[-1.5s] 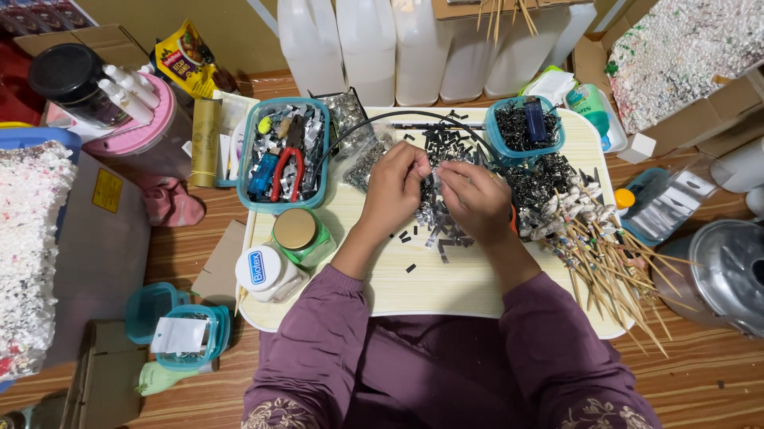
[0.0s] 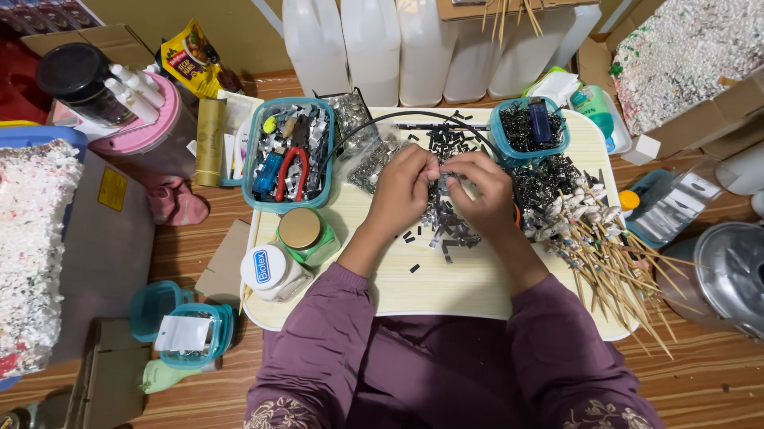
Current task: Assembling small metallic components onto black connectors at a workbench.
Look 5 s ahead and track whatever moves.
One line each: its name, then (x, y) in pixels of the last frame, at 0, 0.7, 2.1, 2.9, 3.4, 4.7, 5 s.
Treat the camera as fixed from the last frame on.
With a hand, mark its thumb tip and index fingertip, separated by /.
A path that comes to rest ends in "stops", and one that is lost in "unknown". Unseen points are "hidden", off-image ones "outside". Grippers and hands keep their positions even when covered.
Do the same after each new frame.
left hand: (437, 167)/(434, 175) (435, 164)/(432, 172) (436, 167)/(431, 174) (438, 170)/(432, 176) (441, 174)/(437, 175) (435, 161)/(437, 157) (436, 162)/(438, 157)
right hand: (450, 174)/(440, 169) (451, 175)/(449, 171) (448, 173)/(445, 172) (443, 176)/(442, 174) (455, 192)/(457, 197) (448, 175)/(445, 165) (447, 175)/(446, 166)

